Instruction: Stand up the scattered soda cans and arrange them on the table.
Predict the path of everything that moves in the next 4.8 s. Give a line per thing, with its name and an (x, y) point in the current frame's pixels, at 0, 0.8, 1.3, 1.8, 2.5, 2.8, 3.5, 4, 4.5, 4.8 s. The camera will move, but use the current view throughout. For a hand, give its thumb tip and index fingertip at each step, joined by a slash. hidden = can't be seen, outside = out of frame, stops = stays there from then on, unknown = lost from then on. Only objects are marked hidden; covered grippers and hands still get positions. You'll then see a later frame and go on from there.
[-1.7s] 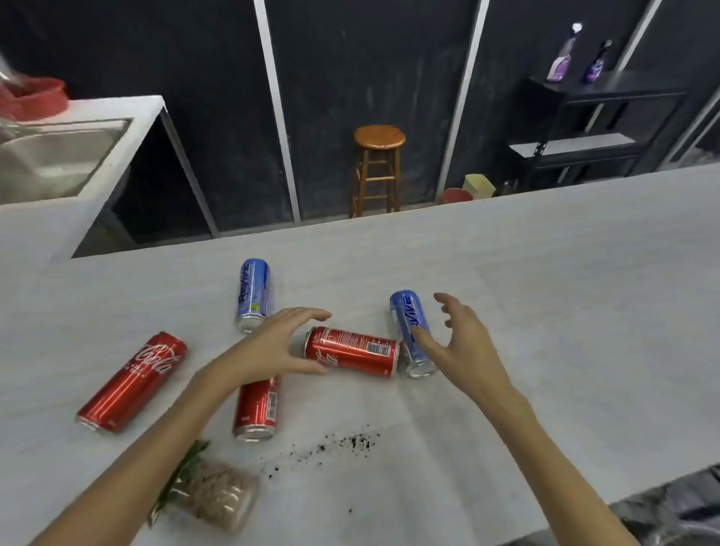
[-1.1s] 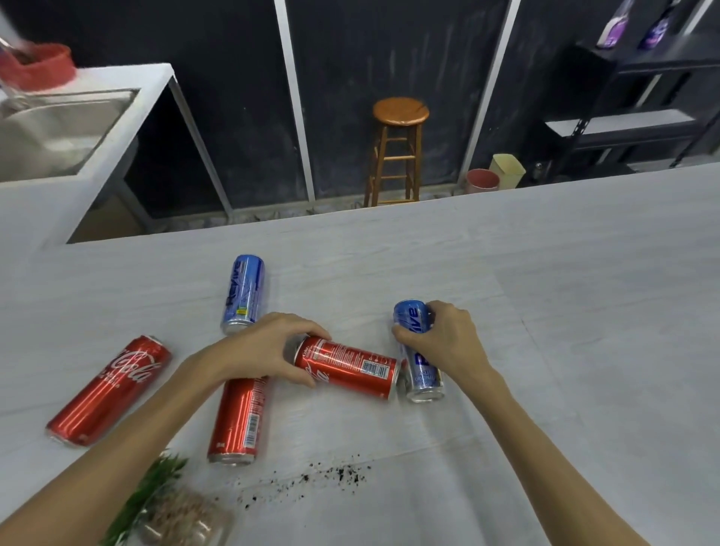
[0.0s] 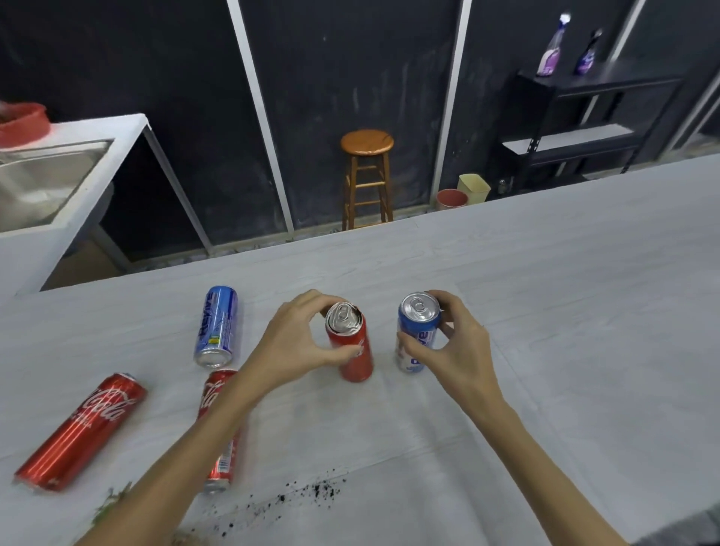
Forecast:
red Coca-Cola can: (350, 341) (391, 318) (455, 259) (476, 235) stops
blue Revive can: (416, 332) (460, 321) (534, 279) (543, 253) stops
red Coca-Cola can: (221, 429) (221, 429) (221, 429) (221, 429) (221, 429) (221, 429) (221, 429) (221, 429) (219, 426) (223, 414)
left hand: (358, 350)/(349, 309) (406, 322)/(393, 293) (471, 262)/(456, 236) (494, 231)/(470, 208) (466, 253)/(437, 227) (429, 261)/(406, 232) (221, 307)/(201, 284) (221, 315)/(203, 297) (238, 314)/(212, 315) (241, 320)/(221, 322)
right hand: (402, 340)/(424, 298) (445, 324)/(467, 290) (517, 281)/(544, 251) (531, 250)/(556, 228) (528, 257)/(573, 233) (482, 278)/(517, 249) (261, 373)/(299, 332) (190, 397)/(258, 358) (198, 392)/(248, 370) (202, 384)/(256, 355)

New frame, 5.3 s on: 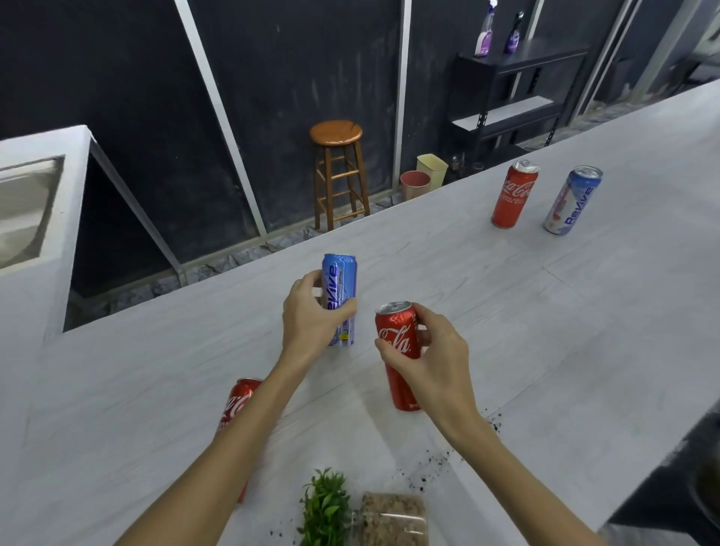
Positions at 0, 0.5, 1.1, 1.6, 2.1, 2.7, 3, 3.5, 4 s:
blue Revive can: (339, 299) (430, 274) (597, 238) (627, 219) (628, 204) stops
red Coca-Cola can: (402, 356) (508, 305) (673, 249) (692, 224) stops
left hand: (356, 297)/(324, 272) (453, 277)/(420, 243) (622, 248)/(594, 211) (646, 229)/(622, 199) (642, 221)/(627, 187) (626, 247)/(595, 219) (551, 278)/(518, 239) (356, 348)/(323, 308) (277, 411)/(233, 379)
right hand: (379, 339)/(410, 301) (492, 296)/(522, 258) (664, 246)/(693, 217) (687, 221)/(719, 194) (691, 216)/(719, 191) (688, 249)/outside (603, 297)/(629, 268) (419, 401)/(455, 350) (356, 539)/(384, 461)

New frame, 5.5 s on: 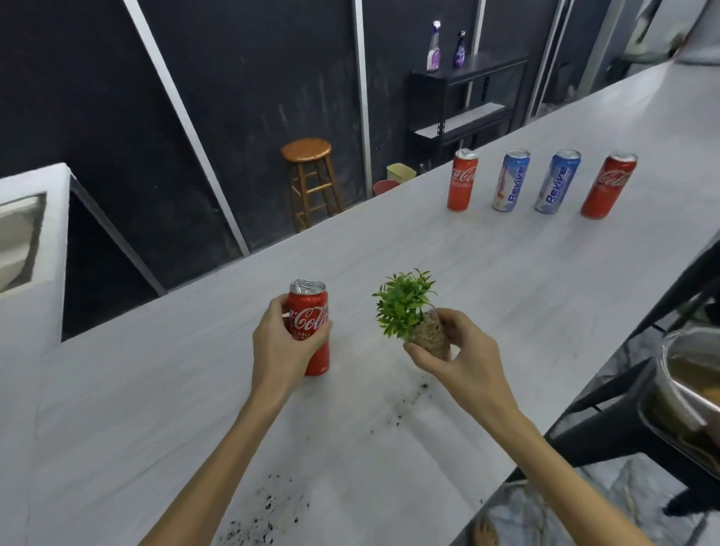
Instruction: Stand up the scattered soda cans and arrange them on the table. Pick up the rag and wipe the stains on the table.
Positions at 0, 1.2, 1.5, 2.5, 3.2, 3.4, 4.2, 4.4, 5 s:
red Coca-Cola can: (309, 328) (469, 225) stops
small potted green plant: (414, 315) (564, 221) stops
left hand: (331, 322)/(294, 294) (495, 218)/(469, 194) (494, 214)/(464, 193) (500, 255)/(462, 233) (657, 360)/(642, 318) outside/(713, 377) outside outside (686, 415)/(677, 380)
right hand: (408, 349)/(426, 317) (557, 242)/(568, 220) (555, 244)/(568, 221) (568, 262)/(587, 240) outside outside outside outside outside

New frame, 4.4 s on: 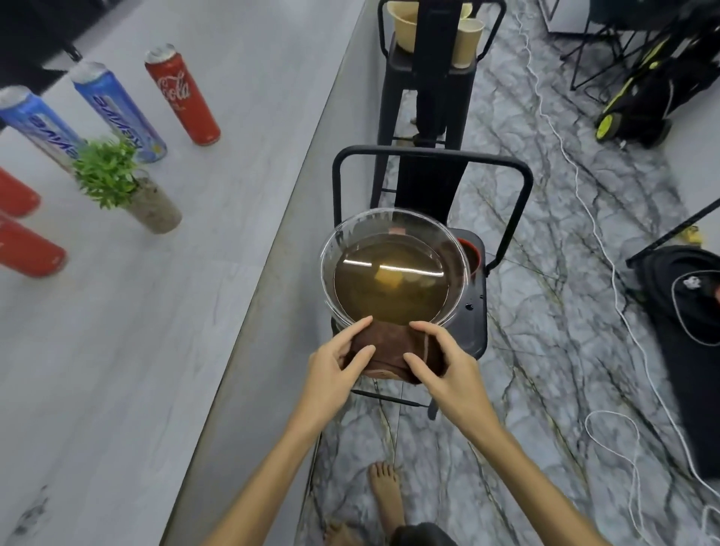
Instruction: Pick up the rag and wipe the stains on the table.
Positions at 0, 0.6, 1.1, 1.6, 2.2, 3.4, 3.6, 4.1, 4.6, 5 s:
brown folded rag: (390, 350) (334, 349) (118, 452) outside outside outside outside outside outside outside
left hand: (372, 347)/(369, 317) (313, 357)/(299, 322) (99, 472)/(60, 435) outside outside unknown
right hand: (409, 355)/(412, 325) (355, 345)/(348, 306) (166, 431)/(142, 375) outside outside outside outside outside outside outside

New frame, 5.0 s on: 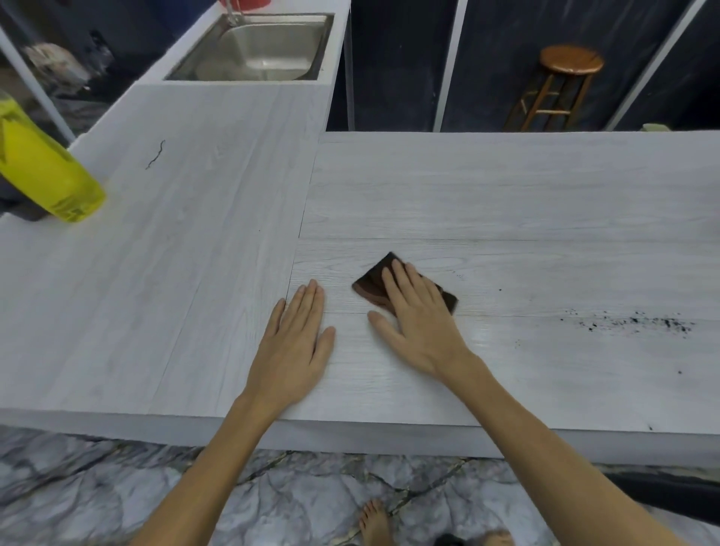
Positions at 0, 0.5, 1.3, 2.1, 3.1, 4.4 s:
brown folded rag: (402, 288) (436, 292) (407, 304) (415, 332) (501, 345) (410, 301)
left hand: (327, 327)/(315, 286) (326, 327)/(314, 286) (326, 327)/(314, 286) (332, 327)/(323, 287) (380, 315)/(365, 276) (342, 315)/(330, 277)
right hand: (374, 312)/(391, 268) (408, 309)/(428, 269) (377, 327)/(395, 281) (392, 367)/(402, 312) (481, 380)/(485, 324) (392, 329)/(395, 283)

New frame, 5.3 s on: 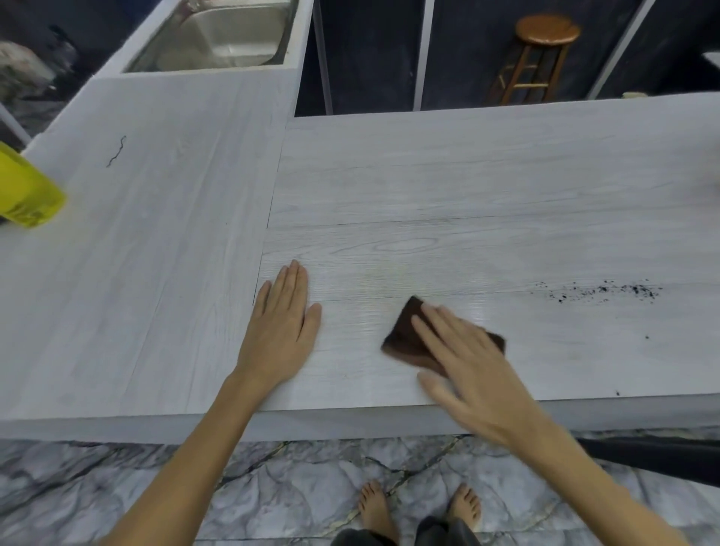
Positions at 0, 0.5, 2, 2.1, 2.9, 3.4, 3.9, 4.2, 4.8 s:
brown folded rag: (438, 339) (388, 340) (478, 339) (515, 344) (569, 321) (513, 304) (531, 262) (547, 348) (531, 318)
left hand: (311, 304)/(296, 267) (311, 304)/(296, 267) (359, 311)/(345, 276) (363, 310)/(350, 276) (434, 305)/(416, 268) stops
right hand: (420, 372)/(419, 317) (367, 381)/(369, 323) (461, 378)/(459, 320) (498, 381)/(495, 322) (553, 358)/(546, 301) (497, 342)/(493, 287) (506, 288)/(513, 244) (533, 391)/(523, 330) (510, 358)/(509, 299)

